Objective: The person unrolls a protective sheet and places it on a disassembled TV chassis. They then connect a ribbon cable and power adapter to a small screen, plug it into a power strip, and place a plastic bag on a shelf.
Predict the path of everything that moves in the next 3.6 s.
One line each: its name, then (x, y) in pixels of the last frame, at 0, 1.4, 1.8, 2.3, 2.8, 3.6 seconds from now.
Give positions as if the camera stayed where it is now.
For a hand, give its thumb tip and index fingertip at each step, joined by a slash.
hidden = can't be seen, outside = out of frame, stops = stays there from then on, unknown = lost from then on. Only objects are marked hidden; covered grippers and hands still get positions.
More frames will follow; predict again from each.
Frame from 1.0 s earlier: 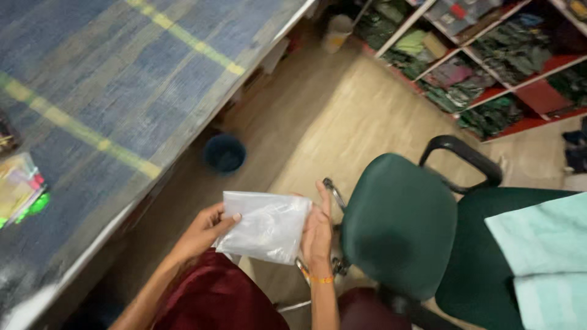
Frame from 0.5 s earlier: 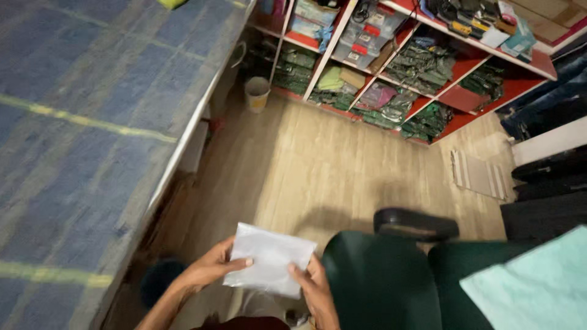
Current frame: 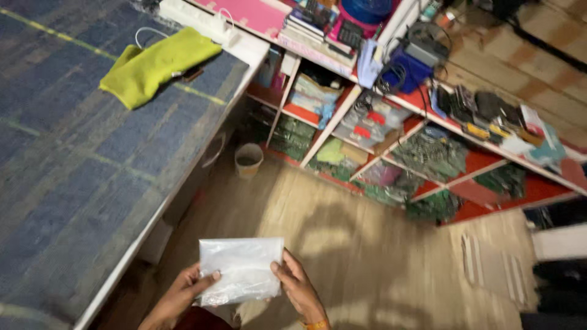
folded clear plastic bag: (240, 270) outside hidden hidden hidden hidden
grey corded device with long black arm: (424, 44) (424, 44) (424, 44) (424, 44) (414, 49) (449, 39)
left hand: (219, 275)/(224, 269) (243, 143)/(247, 148) (262, 149)/(264, 156) (309, 157)/(310, 166) (329, 162)/(331, 168) (356, 131)/(345, 129)
right hand: (273, 267)/(269, 254) outside (304, 37)/(302, 33) (418, 80)/(431, 69) (414, 75)/(419, 50) (448, 71)/(447, 52)

